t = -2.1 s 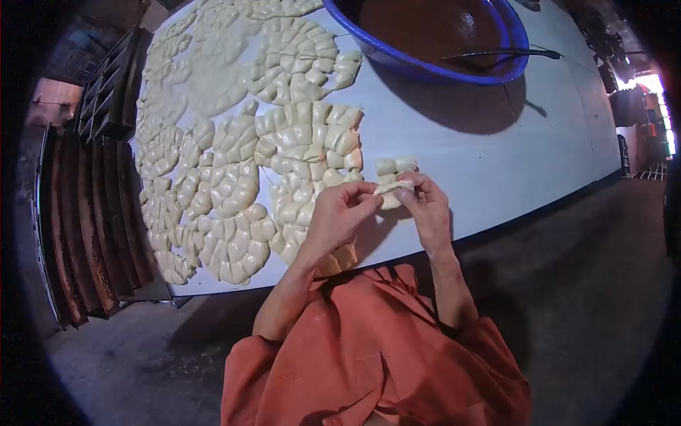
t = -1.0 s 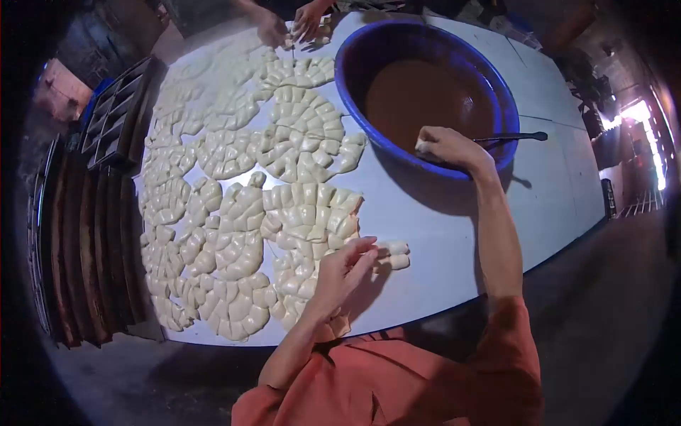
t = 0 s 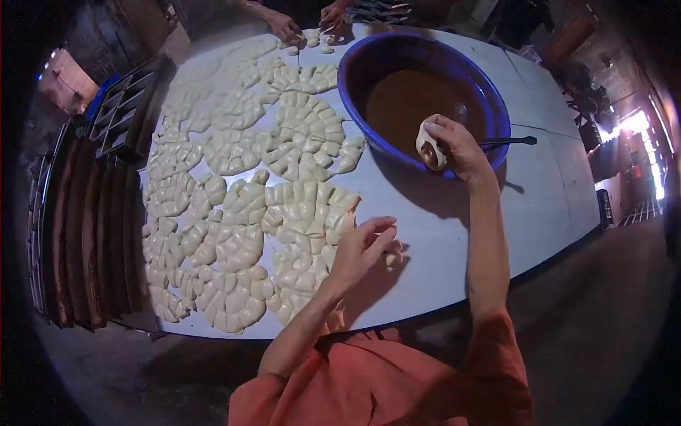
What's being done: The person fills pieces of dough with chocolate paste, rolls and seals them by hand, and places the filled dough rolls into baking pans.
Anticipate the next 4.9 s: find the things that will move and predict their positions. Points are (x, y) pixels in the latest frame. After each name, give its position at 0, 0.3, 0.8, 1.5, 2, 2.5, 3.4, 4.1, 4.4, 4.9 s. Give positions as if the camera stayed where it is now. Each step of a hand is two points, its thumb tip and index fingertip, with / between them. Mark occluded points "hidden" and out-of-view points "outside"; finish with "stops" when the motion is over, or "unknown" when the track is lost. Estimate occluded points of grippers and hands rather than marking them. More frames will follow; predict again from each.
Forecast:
small dough piece: (430, 147) (417, 191) (396, 213) (412, 219) (408, 231) (401, 253) (411, 255) stops
small dough piece: hidden hidden hidden hidden hidden hidden (326, 300) (359, 283) (345, 284) (349, 280)
left hand: (390, 231)/(390, 220) (400, 194)/(416, 194) (392, 218)/(392, 210) (400, 217)/(402, 207) (401, 224)/(404, 217) (399, 234)/(397, 222) (284, 287)/(282, 279) (328, 311)/(319, 300) (336, 292)/(338, 284) (372, 288)/(354, 237)
right hand: (427, 121)/(424, 127) (434, 166)/(426, 166) (397, 225)/(402, 206) (403, 225)/(413, 208) (416, 222)/(415, 220) (402, 256)/(406, 239) (369, 298)/(373, 290) (360, 284)/(355, 266) (348, 284)/(343, 272) (357, 269)/(358, 258)

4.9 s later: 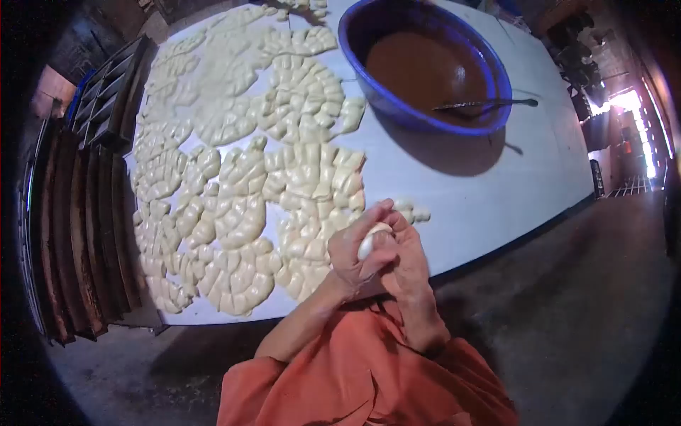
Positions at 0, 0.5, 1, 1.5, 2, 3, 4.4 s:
small dough piece: (372, 241) (436, 98) (425, 104) (430, 146) (395, 167) (416, 201) (420, 203)
left hand: (397, 247)/(372, 194) (391, 191)/(385, 173) (391, 193)/(390, 185) (409, 151)/(425, 146) (390, 170)/(384, 156) (419, 195)/(424, 190) (345, 300)/(337, 276)
right hand: (379, 228)/(378, 217) (433, 85)/(434, 92) (425, 102)/(424, 105) (445, 122)/(435, 122) (399, 181)/(400, 165) (420, 188)/(425, 184) (353, 292)/(354, 281)

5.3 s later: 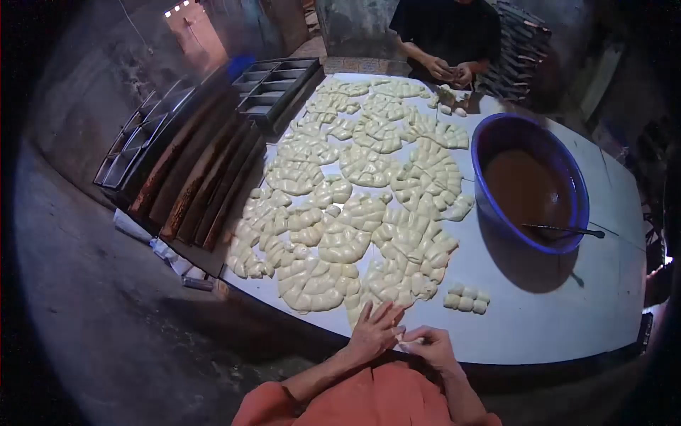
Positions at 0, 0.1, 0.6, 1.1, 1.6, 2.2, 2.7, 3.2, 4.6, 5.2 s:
small dough piece: (402, 335) (435, 344) (442, 299) (485, 297) (527, 220) (535, 219) (507, 260) (498, 267) (491, 309) (494, 310)
left hand: (395, 336)/(401, 324) (397, 338)/(406, 320) (441, 303)/(440, 301) (498, 305)/(496, 265) (487, 284)/(487, 272) (498, 273)/(499, 271) (498, 252)/(499, 251) (507, 252)/(505, 252) (477, 304)/(495, 288) (403, 280)/(405, 272)
right hand: (407, 340)/(407, 337) (427, 346)/(430, 339) (449, 301)/(451, 284) (494, 292)/(494, 285) (531, 209)/(530, 212) (541, 196)/(537, 199) (509, 268)/(520, 247) (503, 273)/(502, 261) (501, 307)/(502, 301) (429, 293)/(436, 283)

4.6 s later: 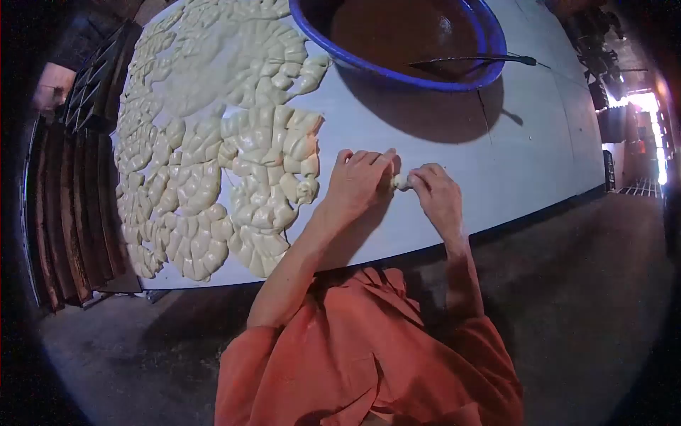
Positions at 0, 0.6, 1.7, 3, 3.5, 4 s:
small dough piece: (306, 191) hidden (312, 194) (356, 198) (387, 134) (396, 65)
left hand: (378, 184)/(393, 155) (264, 198)/(260, 188) (303, 196)/(304, 180) (344, 216)/(312, 162) (405, 181)/(389, 139) (355, 177)/(355, 160)
right hand: (414, 176)/(413, 168) (302, 198)/(304, 183) (307, 198)/(308, 183) (360, 202)/(366, 180) (414, 97)/(402, 102) (397, 51)/(398, 56)

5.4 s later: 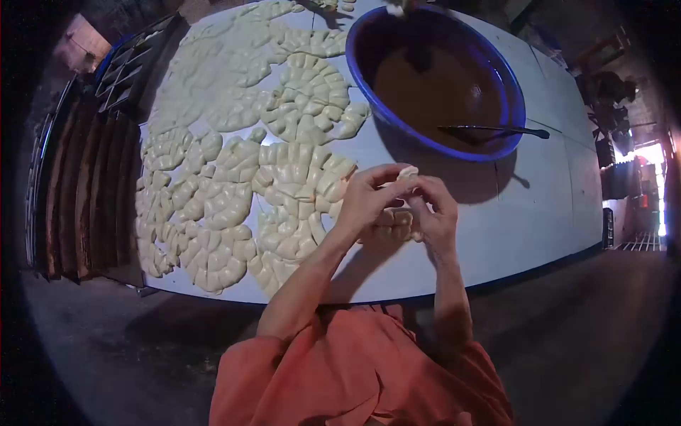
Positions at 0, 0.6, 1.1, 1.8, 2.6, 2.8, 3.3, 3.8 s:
small dough piece: (408, 177) (419, 205) (423, 219) hidden hidden hidden hidden hidden
cluster of filled dough rolls: (393, 225) (393, 225) (414, 226) (385, 226) (376, 246) (326, 243) (50, 262) (40, 244)
left hand: (409, 175)/(410, 168) (412, 191)/(415, 192) (402, 238)/(410, 207) (376, 246)/(378, 199) (361, 258)/(362, 235) (314, 262)/(306, 241) (52, 281)/(41, 264) (41, 252)/(36, 231)
right hand: (406, 196)/(407, 176) (421, 195)/(428, 186) (429, 226)/(429, 208) (395, 251)/(397, 205) (384, 258)/(378, 235) (322, 261)/(315, 232) (50, 271)/(42, 252) unknown

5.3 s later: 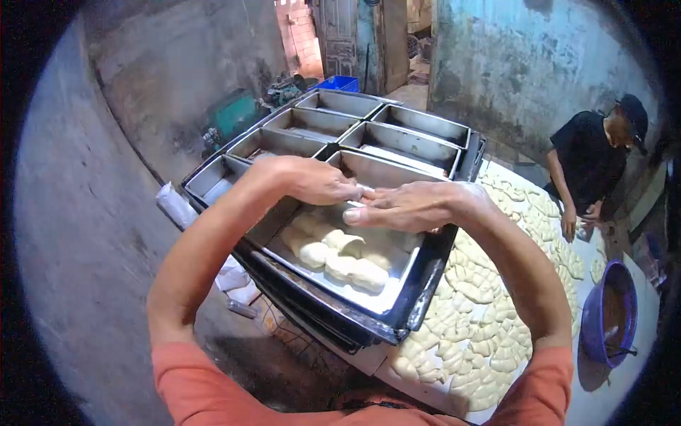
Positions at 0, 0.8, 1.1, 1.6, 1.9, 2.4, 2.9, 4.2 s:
left hand: (358, 199)/(356, 195) (300, 163)/(293, 168) (299, 166)/(301, 165) (275, 157)/(268, 139) (125, 171)/(126, 151) (155, 213)/(154, 193) (224, 199)/(224, 175) (312, 421)/(294, 394)
right hand: (350, 205)/(358, 179) (415, 144)/(428, 131) (420, 138)/(428, 137) (393, 98)/(407, 100) (149, 216)/(164, 205) (362, 92)/(373, 86) (403, 115)/(414, 110) (504, 370)/(505, 363)

